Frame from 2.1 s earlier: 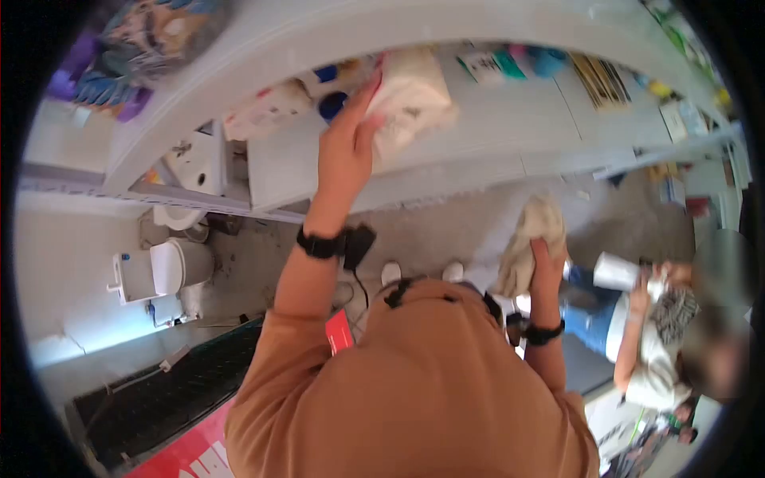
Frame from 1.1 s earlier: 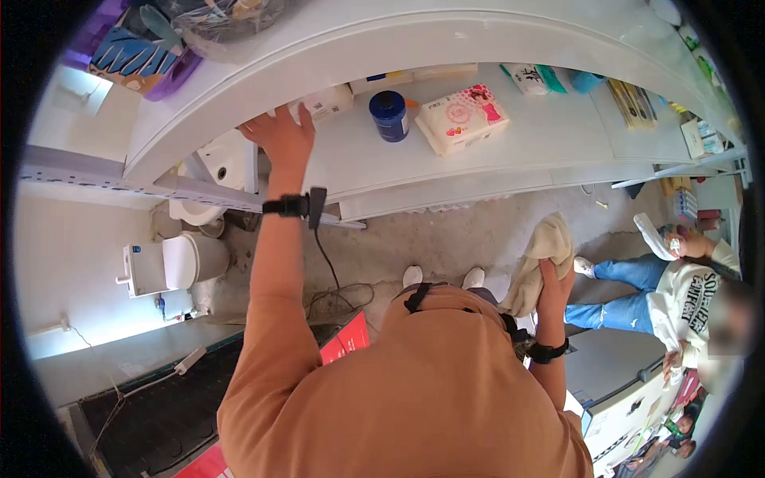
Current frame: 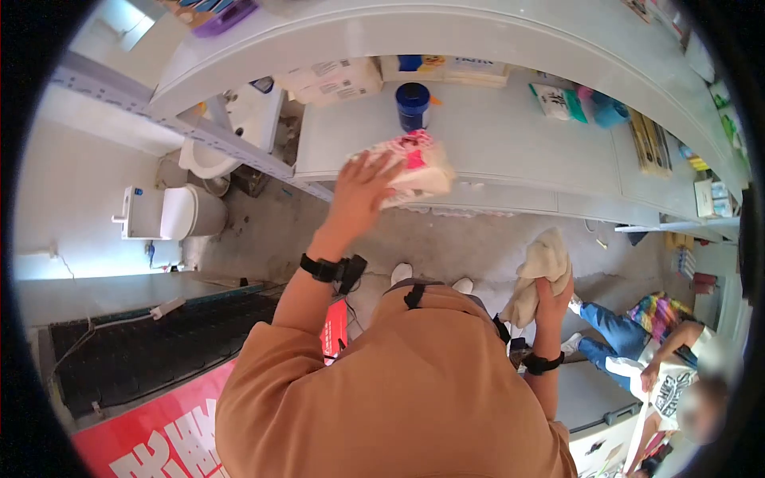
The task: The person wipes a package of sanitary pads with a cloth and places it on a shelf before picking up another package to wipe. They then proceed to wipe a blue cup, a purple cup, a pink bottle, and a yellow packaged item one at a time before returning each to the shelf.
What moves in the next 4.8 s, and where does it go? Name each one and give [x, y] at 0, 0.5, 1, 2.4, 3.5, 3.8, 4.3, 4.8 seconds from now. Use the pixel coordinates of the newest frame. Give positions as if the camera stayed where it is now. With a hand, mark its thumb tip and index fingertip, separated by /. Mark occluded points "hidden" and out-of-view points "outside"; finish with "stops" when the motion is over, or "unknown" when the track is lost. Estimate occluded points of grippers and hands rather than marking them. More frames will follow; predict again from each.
beige cloth: [540, 269] [509, 258] [433, 258] [441, 266] [426, 225] [459, 221] [474, 219] [433, 247]
pink and white tissue pack: [404, 167] [345, 118] [350, 128] stops
pink and white tissue pack: [329, 81] [329, 81] [341, 79] [326, 96] stops
left hand: [392, 187]/[404, 160] [343, 129]/[349, 106] [312, 70]/[310, 56] [317, 119]/[329, 94] [406, 231]/[413, 203] [439, 218]/[433, 195] [464, 228]/[434, 195] [435, 247]/[409, 224]
right hand: [539, 275]/[552, 252] [500, 268]/[515, 238] [445, 276]/[444, 239] [452, 282]/[455, 247] [437, 224]/[444, 196] [487, 207]/[472, 192] [488, 203]/[475, 189] [489, 218]/[466, 200]

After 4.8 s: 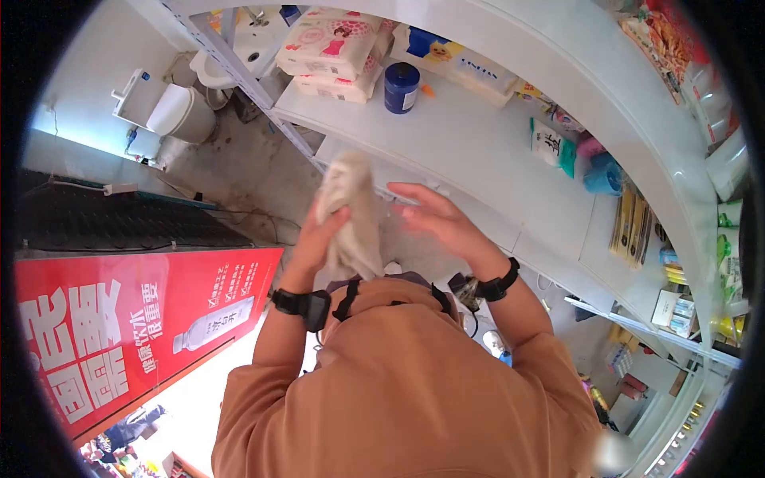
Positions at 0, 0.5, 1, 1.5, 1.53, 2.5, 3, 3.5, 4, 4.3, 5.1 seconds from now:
beige cloth: [350, 215] [275, 242] [266, 234] [276, 209] [276, 209] [471, 203] [566, 165] [459, 118] [525, 172] [464, 116] [457, 125]
blue and yellow duck-print package: [459, 62] [453, 60] [457, 58] [475, 63] [477, 65] [507, 167] [502, 162] [499, 161] [492, 157] [494, 165] [499, 162]
left hand: [349, 213]/[340, 186] [257, 237]/[271, 224] [252, 228]/[263, 213] [264, 199]/[275, 185] [265, 198]/[276, 185] [470, 185]/[473, 182] [467, 154]/[472, 119] [446, 156]/[452, 111] [440, 156]/[455, 115] [437, 156]/[446, 114] [431, 108]/[453, 115]
right hand: [410, 205]/[398, 182] [454, 64]/[472, 34] [477, 53]/[490, 38] [526, 74]/[538, 61] [528, 79]/[540, 65] [489, 212]/[480, 186] [558, 190]/[587, 167] [455, 138]/[471, 105] [521, 155]/[541, 139] [461, 142]/[474, 110] [444, 147]/[459, 112]

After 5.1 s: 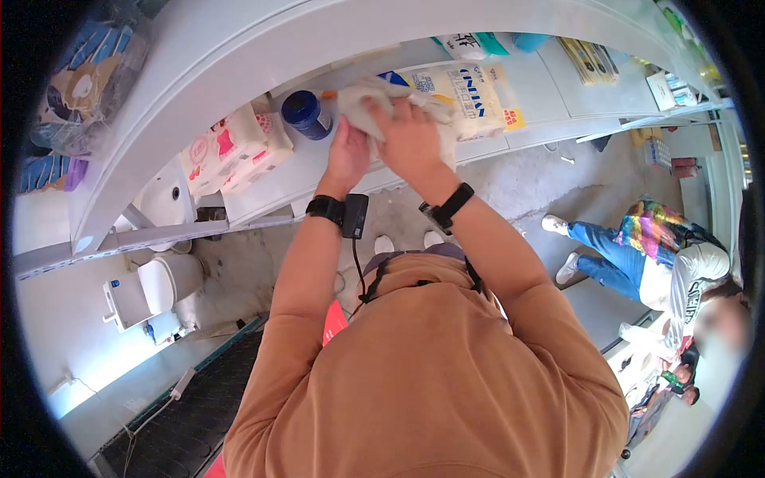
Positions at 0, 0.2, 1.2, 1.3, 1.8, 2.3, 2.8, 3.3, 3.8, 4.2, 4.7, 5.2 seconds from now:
beige cloth: [380, 108] [392, 116] [516, 83] [489, 65] [373, 95] [484, 75] [511, 111] [535, 113] [433, 93] [401, 123] [461, 97] [418, 131]
blue and yellow duck-print package: [442, 105] [438, 108] [441, 91] [436, 85] [424, 75] [413, 84] [421, 77] [431, 110] [411, 141] [421, 138] [412, 140] [423, 136]
left hand: [346, 114]/[368, 100] [345, 114]/[365, 99] [412, 96]/[391, 86] [411, 106]/[382, 83] [403, 139]/[363, 96] [402, 134]/[357, 93] [409, 118]/[359, 80] [403, 102]/[370, 88] [382, 134]/[368, 140] [352, 132]/[379, 126] [376, 129]/[382, 128] [385, 140]/[381, 129]
right hand: [387, 135]/[372, 97] [405, 145]/[392, 107] [518, 98]/[533, 66] [495, 87]/[504, 50] [398, 124]/[371, 89] [478, 54]/[488, 31] [514, 115]/[529, 91] [538, 125]/[555, 105] [433, 113]/[436, 79] [423, 147]/[420, 108] [466, 105]/[470, 74] [434, 144]/[432, 106]

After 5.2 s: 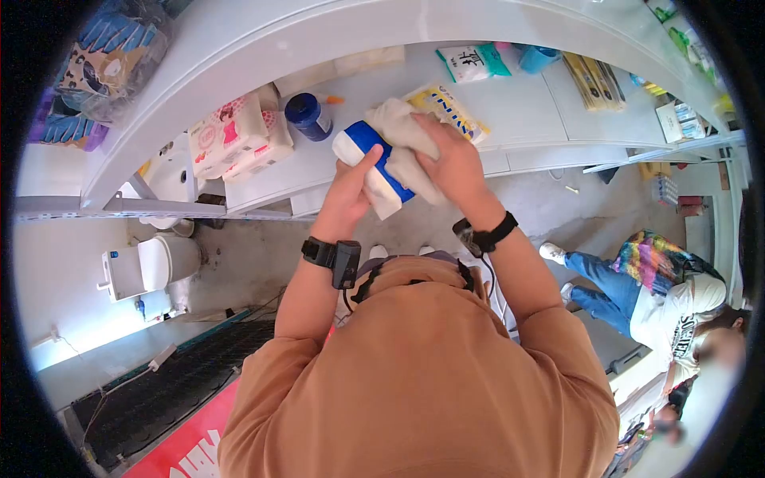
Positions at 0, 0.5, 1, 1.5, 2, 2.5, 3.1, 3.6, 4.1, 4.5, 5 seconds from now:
beige cloth: [404, 137] [494, 146] [525, 190] [527, 219] [510, 222] [431, 192] [473, 182] [422, 232] [447, 207] [450, 173] [464, 186]
blue and yellow duck-print package: [411, 143] [405, 142] [404, 72] [349, 69] [349, 64] [361, 61] [378, 57] stops
blue cup in plastic wrap: [537, 59] [537, 59] [537, 59] [537, 59] [537, 59] [537, 59] [537, 59] [537, 59] [528, 108] [510, 176] [517, 152]
left hand: [372, 144]/[372, 134] [378, 147]/[377, 137] [334, 78]/[327, 58] [275, 48]/[265, 30] [300, 47]/[288, 18] [426, 208]/[423, 156] [473, 180]/[462, 158] [426, 233]/[405, 216] [438, 190]/[423, 181] [442, 165]/[424, 152] [465, 171]/[443, 158]
right hand: [419, 152]/[419, 115] [501, 143]/[518, 133] [533, 192]/[548, 183] [534, 222]/[552, 217] [518, 222]/[538, 216] [450, 186]/[454, 167] [514, 138]/[508, 127] [547, 56]/[552, 46] [550, 99]/[551, 96] [512, 193]/[506, 142] [516, 165]/[518, 117]

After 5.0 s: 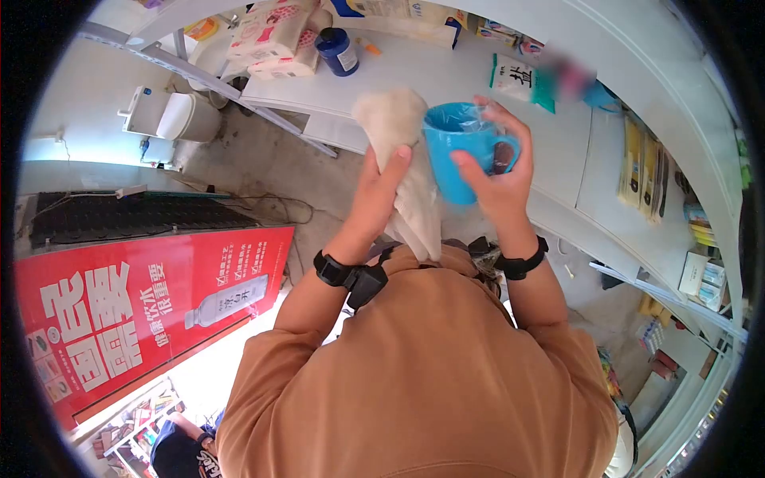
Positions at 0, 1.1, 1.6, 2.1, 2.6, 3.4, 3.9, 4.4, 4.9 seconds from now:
beige cloth: [402, 161] [407, 139] [421, 145] [382, 150] [396, 164] [378, 157] [387, 171] [394, 164] [415, 193]
blue cup in plastic wrap: [464, 151] [457, 188] [475, 159] [441, 168] [470, 147] [433, 184] [449, 180] [466, 163] [480, 151]
left hand: [402, 144]/[402, 128] [403, 143]/[417, 131] [421, 147]/[418, 131] [364, 128]/[377, 116] [381, 133]/[391, 122] [375, 138]/[382, 125] [371, 143]/[380, 127] [383, 140]/[392, 125] [405, 137]/[437, 129]
right hand: [450, 161]/[484, 117] [448, 241]/[456, 162] [444, 201]/[489, 127] [445, 202]/[469, 108] [445, 177]/[503, 115] [425, 226]/[463, 168] [427, 215]/[458, 156] [425, 194]/[492, 153] [437, 195]/[515, 150]

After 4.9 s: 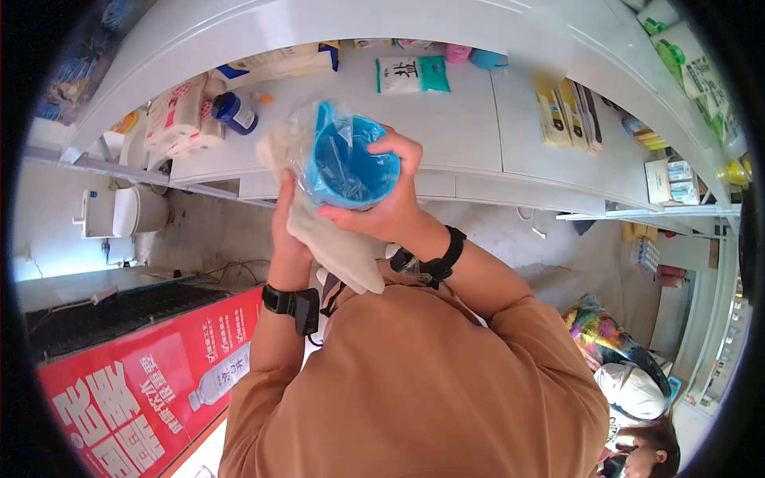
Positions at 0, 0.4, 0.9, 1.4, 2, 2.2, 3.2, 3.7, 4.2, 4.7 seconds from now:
beige cloth: [317, 221] [318, 208] [288, 191] [290, 186] [304, 211] [298, 225] [299, 230] [299, 230] [364, 195] [387, 155]
blue cup in plastic wrap: [351, 160] [364, 154] [319, 162] [352, 167] [457, 130] [487, 96] [469, 74] stops
blue cup in plastic wrap: [488, 59] [488, 59] [488, 59] [488, 59] [488, 59] [488, 59] [517, 76] [527, 83] [488, 159] [457, 183]
left hand: [288, 175]/[319, 156] [285, 165]/[318, 152] [266, 160]/[282, 145] [258, 162]/[278, 145] [272, 182]/[296, 171] [265, 199]/[288, 188] [265, 210]/[287, 197] [259, 215]/[284, 198] [341, 166]/[357, 160] [375, 145]/[379, 132]
right hand: [321, 217]/[370, 146] [330, 205]/[385, 140] [335, 221]/[354, 133] [346, 210]/[364, 134] [440, 134]/[482, 103] [483, 96]/[517, 83] [510, 62]/[524, 51] [541, 72]/[551, 69] [510, 167]/[517, 159] [424, 220]/[443, 188]

